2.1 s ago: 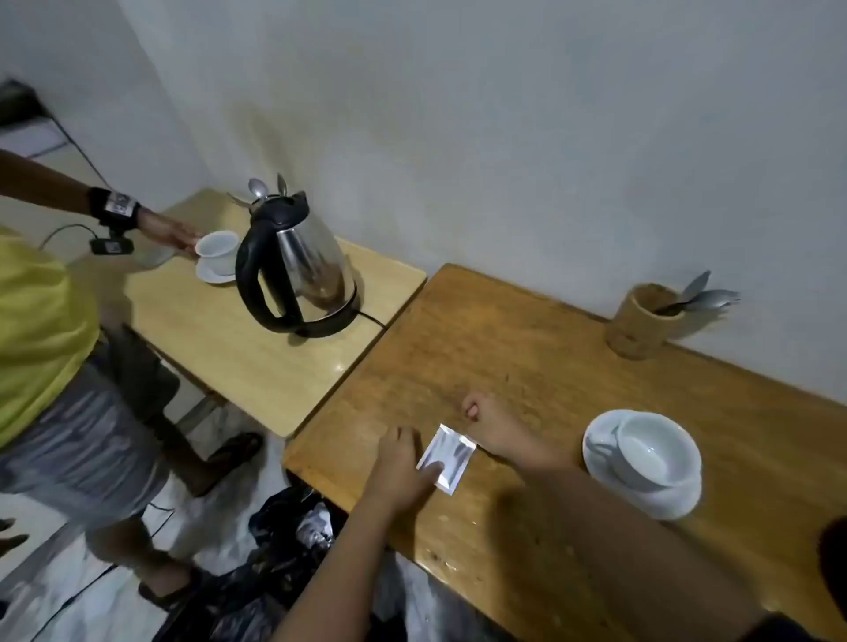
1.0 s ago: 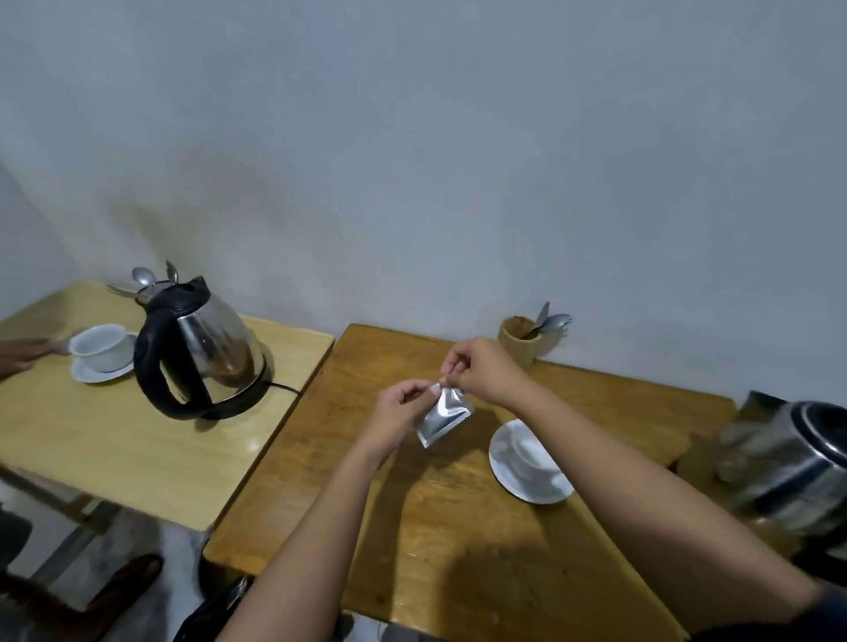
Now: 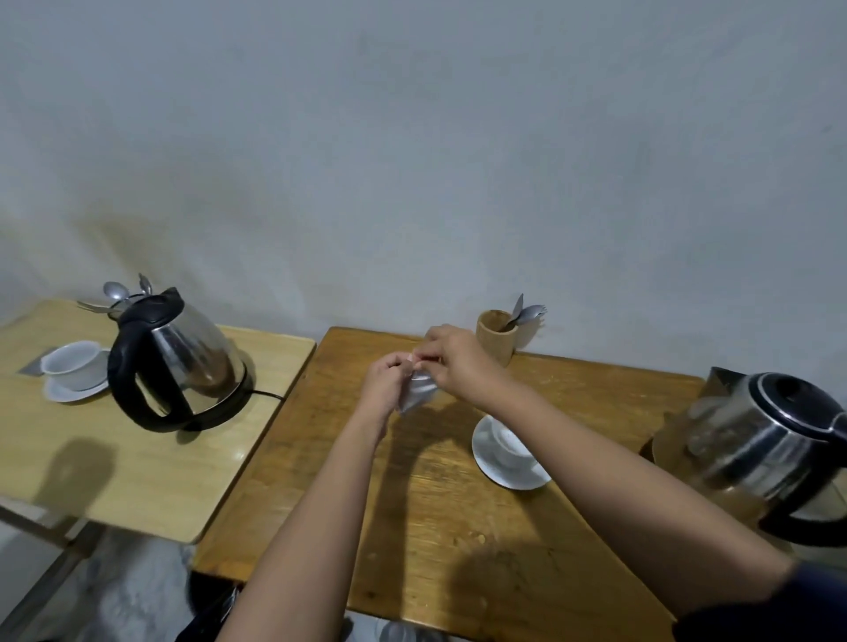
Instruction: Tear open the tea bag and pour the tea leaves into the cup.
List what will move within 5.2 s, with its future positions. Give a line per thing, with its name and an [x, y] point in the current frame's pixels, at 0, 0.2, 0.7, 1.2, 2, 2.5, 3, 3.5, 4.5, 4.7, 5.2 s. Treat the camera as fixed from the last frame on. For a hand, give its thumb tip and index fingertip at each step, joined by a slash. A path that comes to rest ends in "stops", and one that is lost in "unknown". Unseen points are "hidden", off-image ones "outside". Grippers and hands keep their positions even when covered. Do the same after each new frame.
silver foil tea sachet: [417, 390] [391, 395] [347, 395] [343, 409] [462, 375] [545, 389] [538, 414] [532, 419] [525, 419] stops
torn silver foil strip: hidden hidden [377, 401] [423, 500] [423, 522] stops
left hand: [414, 365]/[420, 369] [387, 363]/[393, 373] [339, 368]/[345, 389] [332, 384]/[342, 396] [450, 358]/[456, 356] [532, 385]/[530, 384] [542, 422]/[540, 408] [525, 423]/[519, 418] [520, 409]/[520, 411] [513, 405]/[516, 405] [513, 401]/[517, 402]
right hand: [417, 362]/[409, 364] [398, 375]/[390, 374] [379, 398]/[378, 401] [437, 480]/[429, 480] [462, 390]/[466, 392] [550, 395]/[553, 391] [554, 412]/[551, 413] [541, 409]/[532, 404] [543, 410]/[540, 417] stops

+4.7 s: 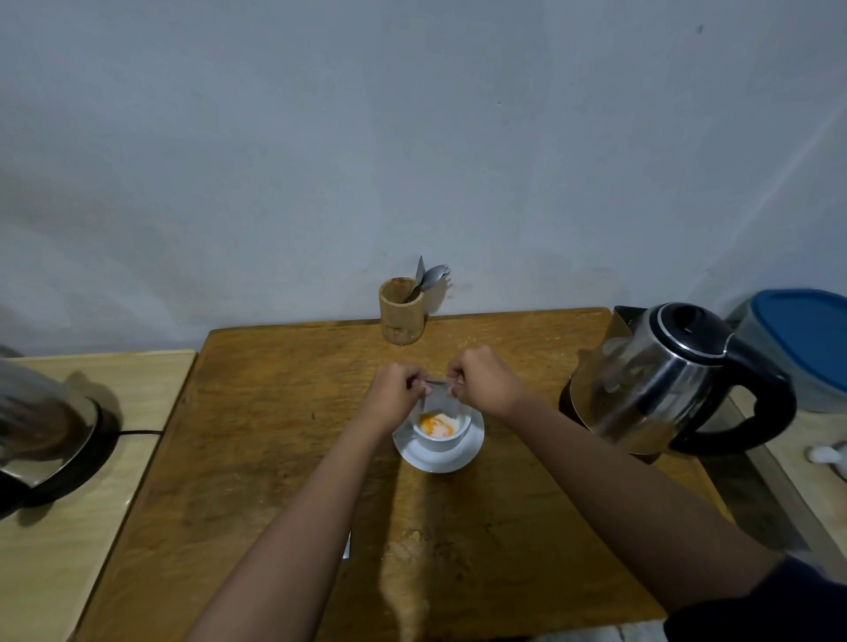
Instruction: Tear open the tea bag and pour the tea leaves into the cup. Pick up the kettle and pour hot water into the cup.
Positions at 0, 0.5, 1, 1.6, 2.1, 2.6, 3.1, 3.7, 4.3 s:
silver foil tea sachet: [438, 397] [435, 396] [331, 459] [339, 536] [353, 544] [323, 530] stops
steel electric kettle with black handle: [663, 383] [663, 383] [663, 383] [663, 383] [663, 383] [663, 383] [647, 384] [635, 371] [566, 378]
left hand: [426, 387]/[430, 386] [424, 384]/[428, 385] [323, 453]/[320, 455] [326, 545]/[319, 520] [347, 502]/[334, 487] [399, 416]/[407, 429] [397, 418]/[406, 428] [403, 416]/[407, 422] [404, 420]/[405, 431]
right hand: [458, 386]/[457, 394] [455, 385]/[452, 393] [348, 447]/[349, 440] [353, 534]/[355, 513] [402, 465]/[398, 454] [797, 324]/[787, 314] [787, 391]/[753, 395] [772, 357]/[750, 373] [654, 293]/[658, 331]

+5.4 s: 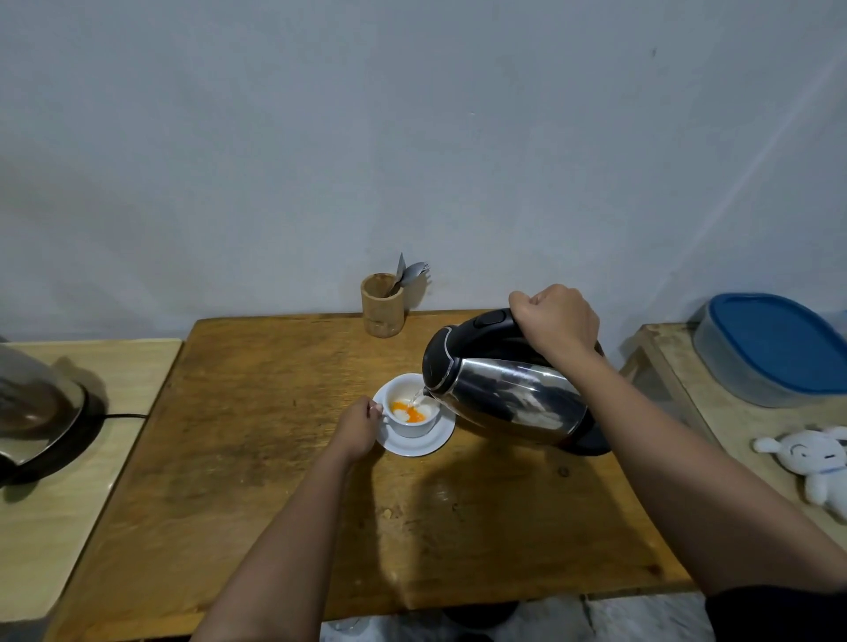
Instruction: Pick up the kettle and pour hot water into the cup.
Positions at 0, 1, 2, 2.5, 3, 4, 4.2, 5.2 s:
steel electric kettle with black handle: [506, 387] [508, 387] [511, 388] [507, 391] [511, 393] [594, 351] [596, 355] [614, 365]
right hand: [522, 296]/[539, 326] [518, 299]/[533, 330] [519, 299]/[534, 331] [519, 306]/[533, 339] [543, 310]/[555, 340] [705, 331]/[676, 341] [708, 335]/[679, 346] [726, 380]/[710, 383]

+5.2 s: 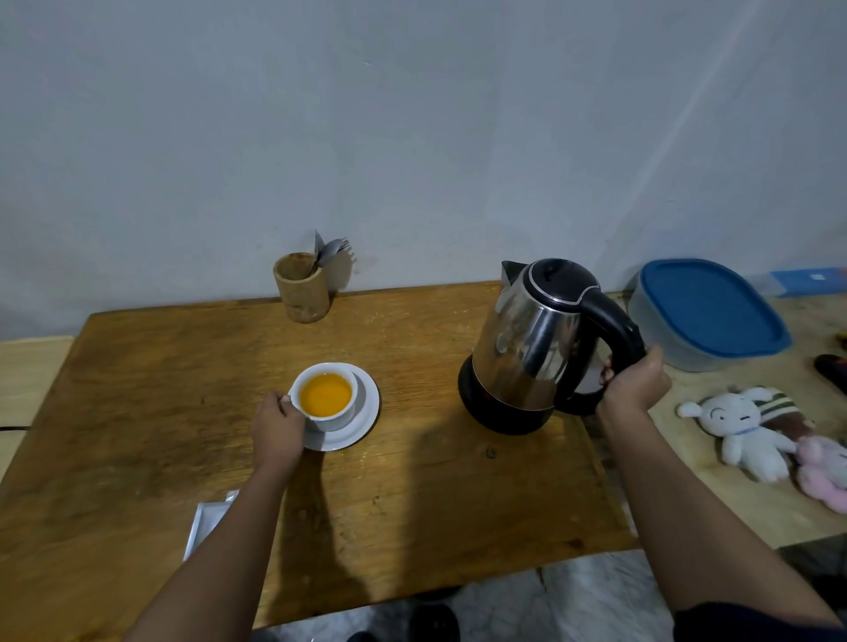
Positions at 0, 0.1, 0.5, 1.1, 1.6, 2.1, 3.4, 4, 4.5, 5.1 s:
right hand: [640, 353]/[624, 357] [642, 358]/[627, 363] [650, 370]/[637, 374] [631, 350]/[612, 353] [642, 336]/[630, 343] [652, 335]/[640, 339] [648, 369]/[638, 378] [644, 382]/[623, 388] [629, 381]/[610, 386] [639, 365]/[614, 378]

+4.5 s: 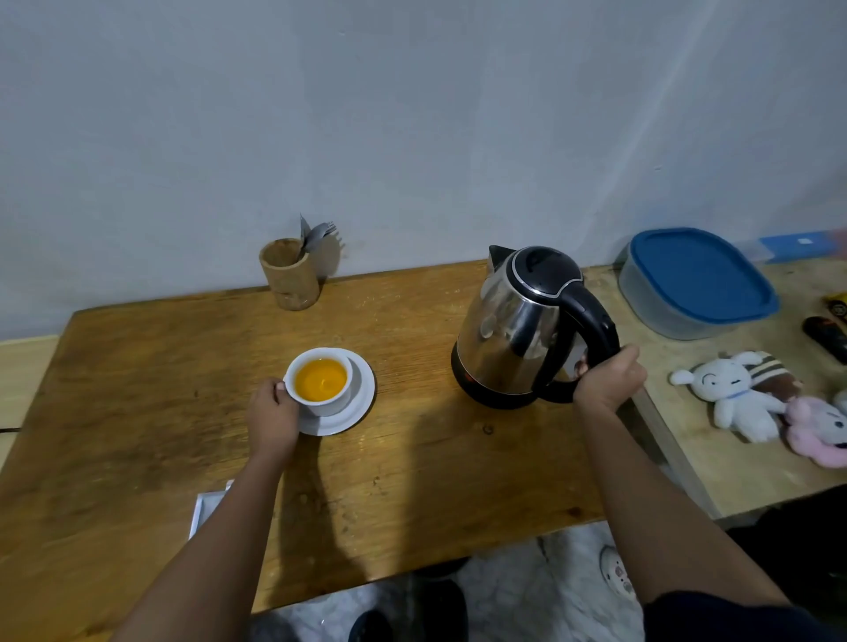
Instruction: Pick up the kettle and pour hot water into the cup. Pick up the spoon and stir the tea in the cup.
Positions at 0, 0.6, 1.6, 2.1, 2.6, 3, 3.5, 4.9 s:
steel electric kettle with black handle: [521, 326] [518, 324] [556, 323] stops
metal spoon: [304, 237] [304, 237] [304, 237] [300, 233] [303, 235] [273, 210] [288, 232] [332, 347]
right hand: [622, 350]/[603, 356] [631, 333]/[607, 347] [292, 257]/[283, 268] [290, 249]/[290, 254] [282, 242]/[291, 249] [259, 214]/[269, 231] [293, 243]/[296, 253] [335, 329]/[332, 328]

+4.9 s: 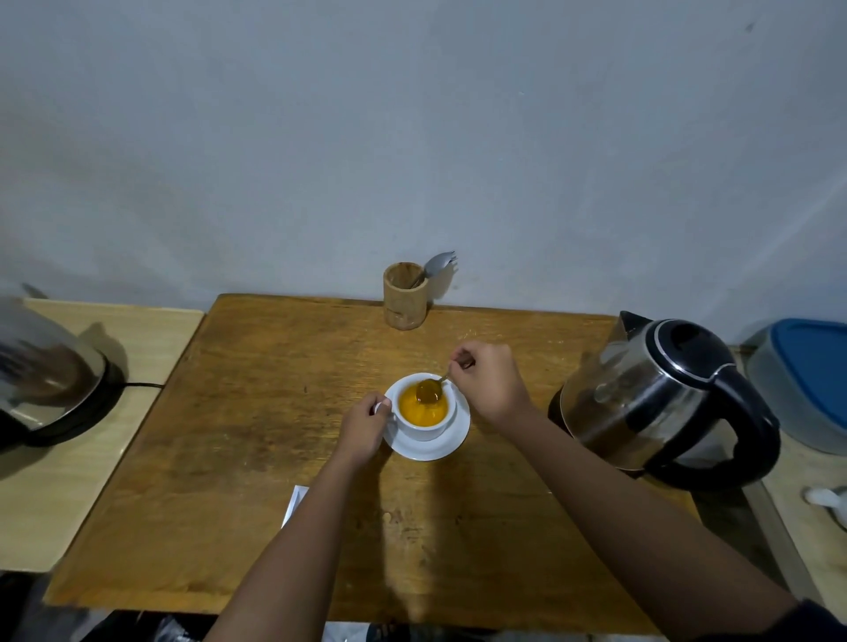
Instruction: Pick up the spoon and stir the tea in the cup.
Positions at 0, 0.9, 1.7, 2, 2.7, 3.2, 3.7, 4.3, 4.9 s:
metal spoon: [445, 377] [429, 395] [431, 397] [430, 386] [432, 390] [419, 389] [439, 400] [473, 351] [522, 422]
right hand: [455, 362]/[450, 359] [417, 379]/[422, 385] [417, 378]/[421, 388] [418, 366]/[422, 378] [421, 369]/[425, 384] [409, 371]/[419, 389] [425, 376]/[429, 391] [505, 317]/[491, 330] [546, 454]/[539, 441]

